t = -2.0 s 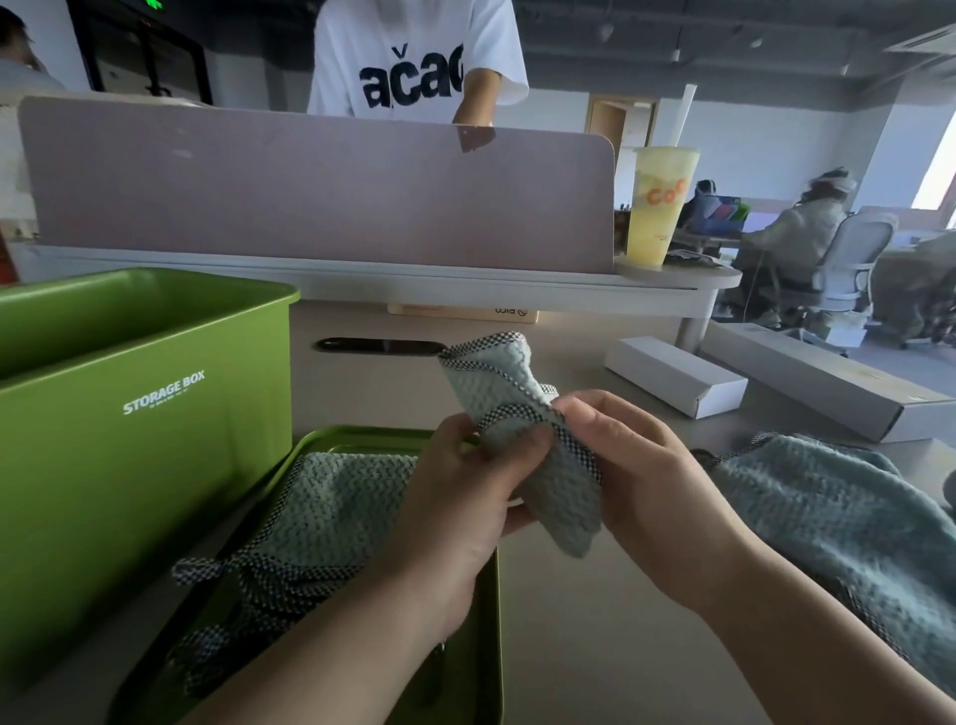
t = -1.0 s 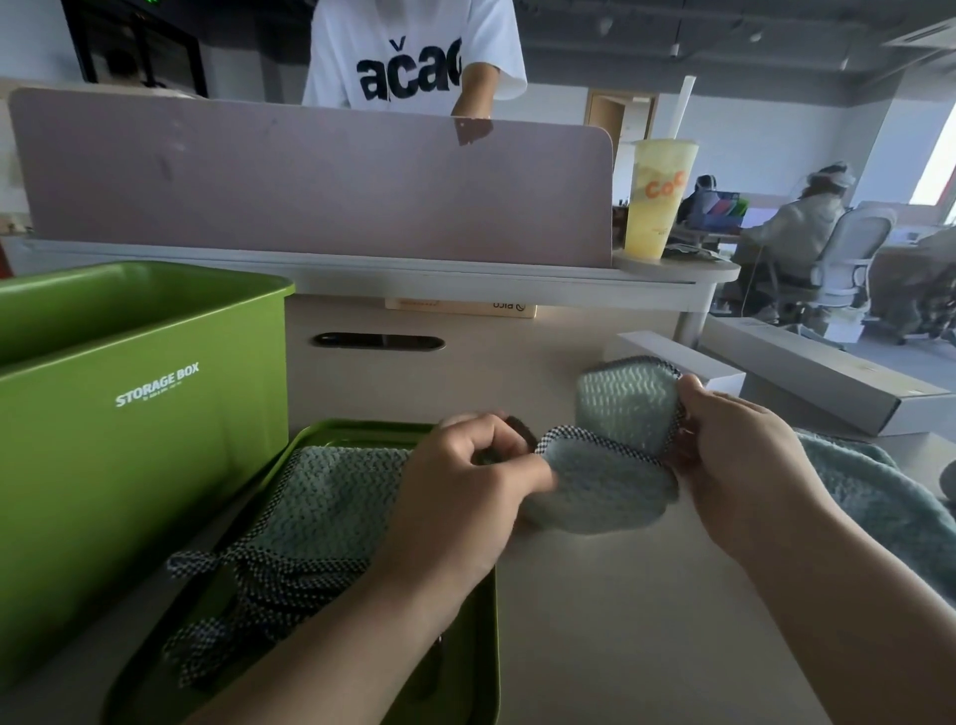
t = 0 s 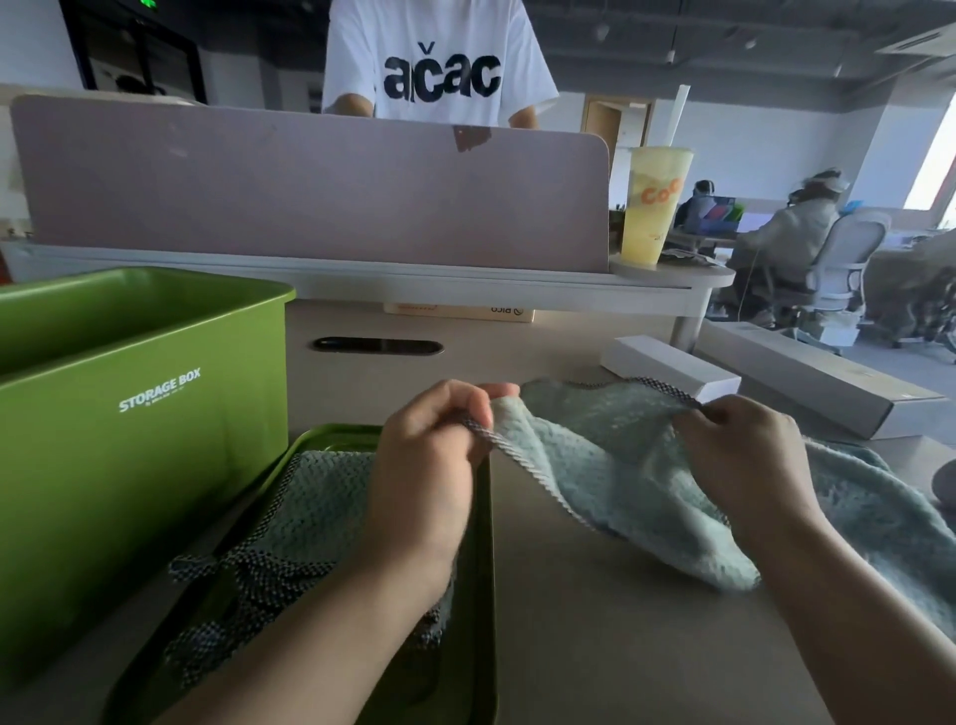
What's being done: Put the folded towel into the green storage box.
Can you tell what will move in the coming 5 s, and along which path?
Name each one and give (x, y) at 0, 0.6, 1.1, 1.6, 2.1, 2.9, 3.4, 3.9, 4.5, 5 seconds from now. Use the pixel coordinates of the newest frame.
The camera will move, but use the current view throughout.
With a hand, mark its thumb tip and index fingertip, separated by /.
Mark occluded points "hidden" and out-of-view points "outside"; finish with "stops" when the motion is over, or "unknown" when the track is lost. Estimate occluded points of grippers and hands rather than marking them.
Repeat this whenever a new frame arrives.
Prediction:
gray-green towel with checkered trim: (620, 466) (556, 574) (558, 529) (589, 483) (566, 492) (540, 416) (540, 419) (567, 467) (532, 577) (561, 599)
left hand: (475, 432)/(502, 431) (486, 408)/(502, 413) (451, 398)/(465, 419) (398, 334)/(530, 382) (440, 363)/(416, 348) (400, 343)/(379, 291) (381, 334)/(374, 321) (420, 356)/(410, 383) (538, 462)/(525, 448) (561, 475)/(533, 498)
right hand: (683, 413)/(687, 449) (549, 470)/(553, 434) (603, 437)/(566, 444) (667, 375)/(630, 371) (663, 377)/(658, 374) (698, 361)/(701, 327) (717, 360)/(712, 341) (698, 416)/(693, 412) (551, 504)/(513, 431) (584, 517)/(546, 529)

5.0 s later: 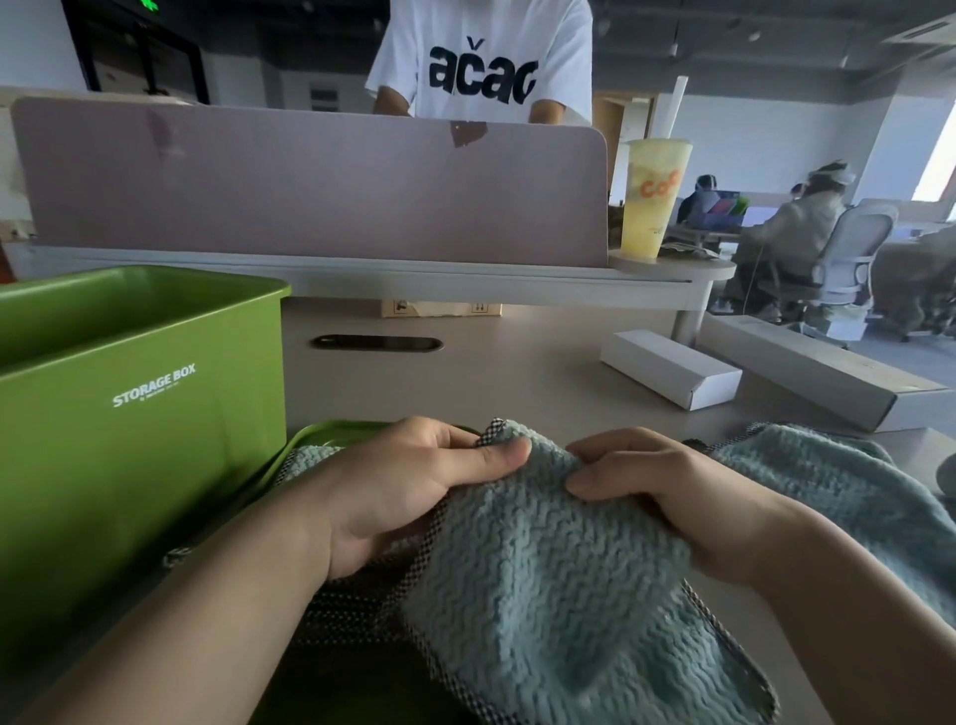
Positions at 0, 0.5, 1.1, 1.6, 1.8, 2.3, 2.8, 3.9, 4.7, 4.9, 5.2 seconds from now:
gray-green towel with checkered trim: (553, 590) (577, 554) (549, 567) (548, 554) (546, 553) (543, 552) (548, 520) (530, 528) (527, 481) (506, 477) (496, 430)
left hand: (551, 466)/(527, 491) (477, 362)/(506, 430) (523, 399)/(497, 438) (515, 419)/(521, 418) (515, 416)/(519, 416) (506, 408)/(518, 413) (479, 355)/(538, 398) (497, 387)/(515, 413) (503, 393)/(538, 430) (486, 407)/(511, 399) (421, 334)/(457, 322)
right hand: (576, 508)/(539, 521) (591, 439)/(587, 467) (579, 411)/(566, 416) (605, 388)/(607, 392) (593, 385)/(594, 405) (608, 376)/(587, 380) (595, 395)/(558, 418) (578, 405)/(562, 434) (598, 380)/(555, 392) (563, 439)/(527, 437) (578, 443)/(527, 409)

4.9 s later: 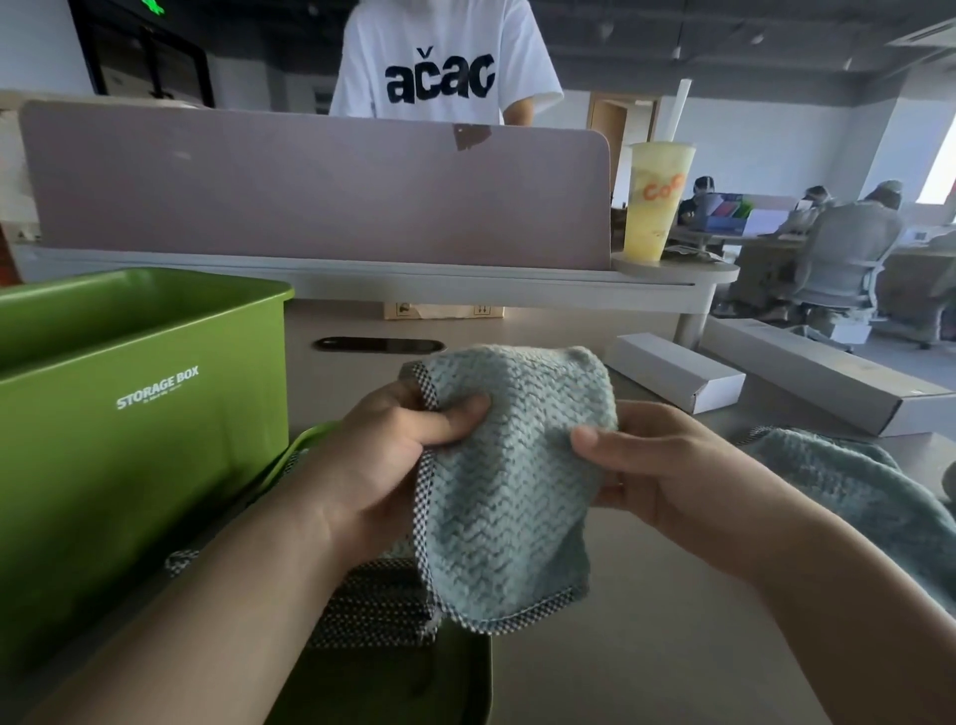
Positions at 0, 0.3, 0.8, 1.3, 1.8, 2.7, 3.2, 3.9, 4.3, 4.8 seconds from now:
gray-green towel with checkered trim: (508, 481) (497, 434) (459, 418) (513, 477) (538, 483) (536, 466) (544, 452) (580, 483) (552, 451) (495, 440)
left hand: (488, 411)/(513, 403) (423, 338)/(459, 326) (392, 355)/(411, 345) (470, 386)/(494, 391) (511, 426)/(510, 386) (491, 413)/(483, 344) (499, 395)/(492, 368) (569, 450)/(588, 453) (518, 432)/(534, 441) (472, 451)/(478, 449)
right hand: (565, 444)/(528, 441) (580, 447)/(529, 413) (576, 424)/(541, 403) (591, 371)/(504, 427) (581, 396)/(555, 399) (588, 399)/(592, 351) (604, 380)/(597, 354) (618, 367)/(587, 396) (572, 414)/(541, 432) (504, 426)/(483, 450)

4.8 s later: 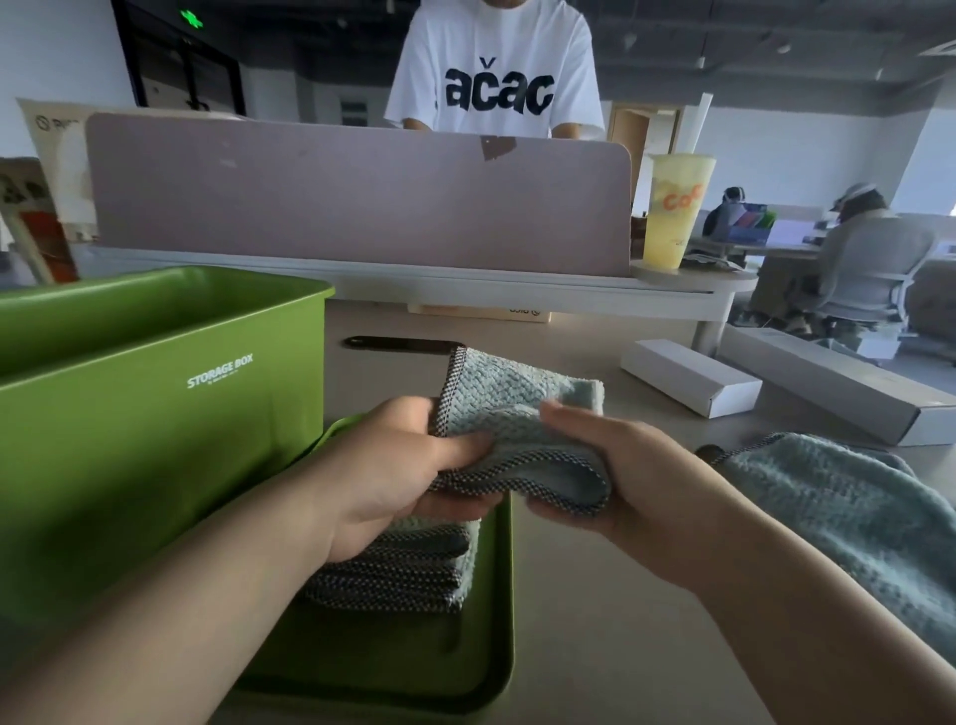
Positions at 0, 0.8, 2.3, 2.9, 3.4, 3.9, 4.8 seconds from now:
gray-green towel with checkered trim: (520, 429) (372, 462) (385, 504) (385, 515) (376, 456) stops
gray-green towel with checkered trim: (851, 516) (851, 516) (851, 516) (851, 516) (851, 516) (954, 562) (808, 464)
left hand: (499, 437)/(503, 437) (371, 450)/(366, 452) (385, 465)/(400, 439) (379, 478)/(393, 442) (517, 441)/(526, 404) (690, 501)/(706, 490) (719, 459)/(610, 396)
right hand: (529, 415)/(508, 437) (408, 458)/(406, 472) (413, 476)/(403, 441) (416, 482)/(414, 448) (634, 508)/(646, 463) (776, 499)/(771, 487) (810, 355)/(770, 383)

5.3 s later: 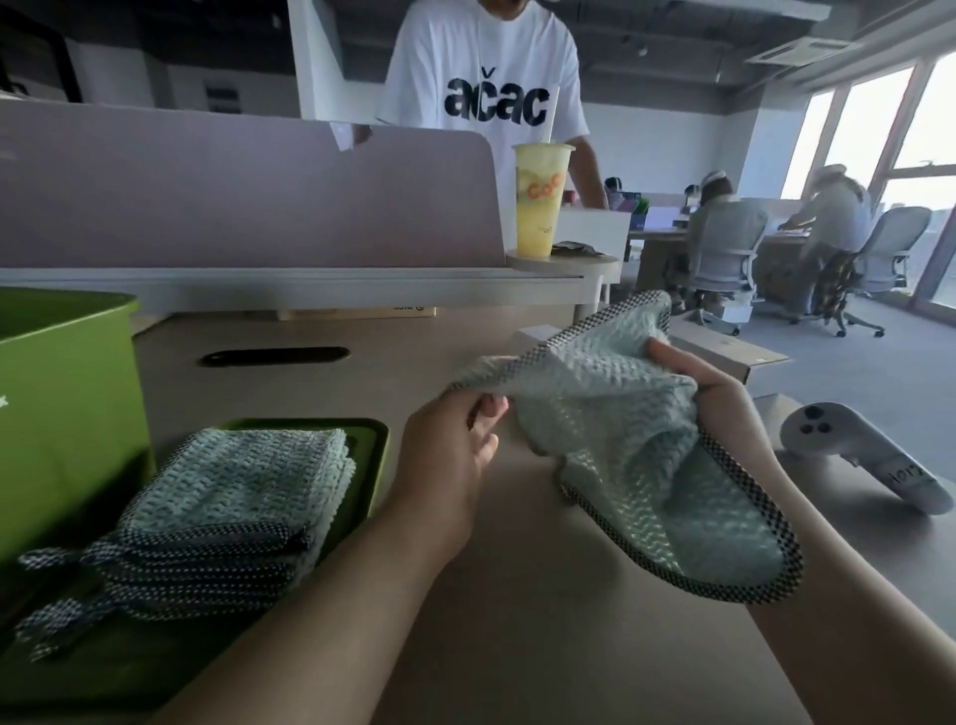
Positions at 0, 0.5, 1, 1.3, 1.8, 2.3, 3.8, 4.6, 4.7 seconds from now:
gray-green towel with checkered trim: (650, 441) (532, 494) (480, 504) (469, 516) (438, 456) (439, 443) (437, 516) (494, 524) (510, 544)
left hand: (492, 396)/(514, 410) (373, 353)/(428, 369) (366, 405)/(369, 351) (311, 360)/(326, 322) (316, 359)/(311, 349) (324, 379)/(300, 336) (380, 401)/(359, 378) (444, 443)/(451, 485) (445, 471)/(441, 443)
right hand: (638, 349)/(630, 367) (599, 375)/(556, 374) (547, 418)/(525, 422) (544, 417)/(532, 423) (582, 404)/(569, 360) (600, 377)/(592, 350) (557, 450)/(561, 452) (466, 446)/(471, 459) (480, 435)/(480, 450)

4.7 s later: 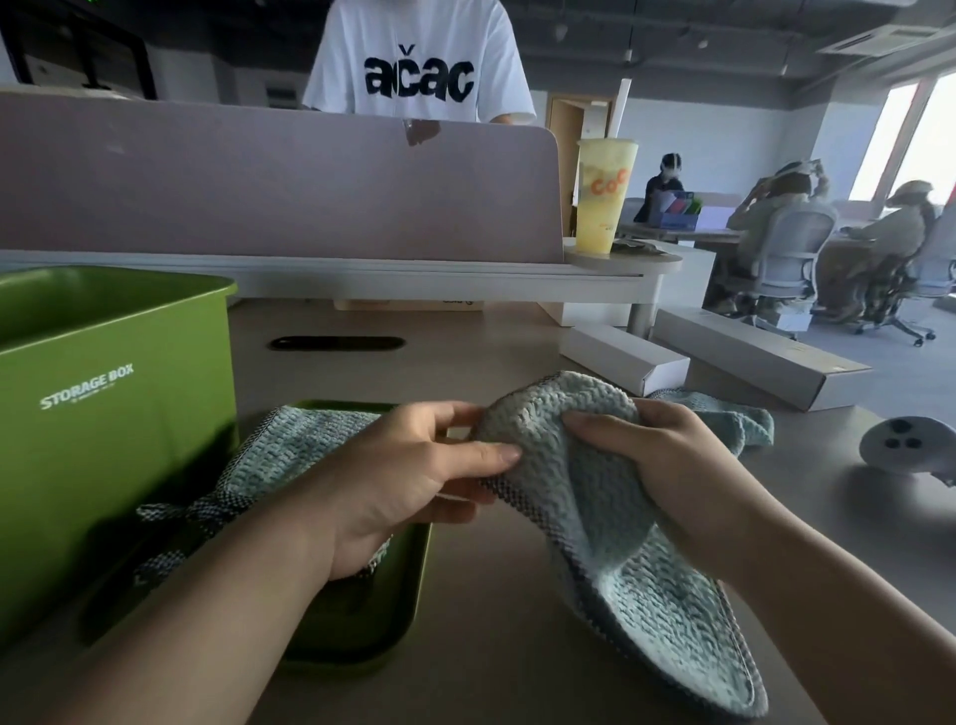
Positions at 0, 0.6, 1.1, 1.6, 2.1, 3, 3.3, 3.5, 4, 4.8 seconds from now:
gray-green towel with checkered trim: (612, 531) (534, 552) (538, 540) (553, 541) (528, 527) (537, 533) (520, 504) (508, 479) (459, 444) (543, 493)
left hand: (527, 458)/(516, 432) (484, 430)/(470, 360) (483, 390)/(479, 347) (514, 418)/(540, 433) (469, 379)/(508, 399) (471, 419)/(511, 424) (453, 395)/(490, 401) (400, 341)/(464, 363) (388, 363)/(419, 350) (457, 374)/(460, 375)
right hand: (558, 426)/(558, 440) (576, 404)/(555, 425) (620, 366)/(597, 387) (621, 367)/(590, 393) (580, 399)/(543, 434) (560, 435)/(579, 438) (557, 428)/(523, 447) (548, 449)/(509, 469) (539, 470)/(494, 478) (586, 395)/(567, 373)

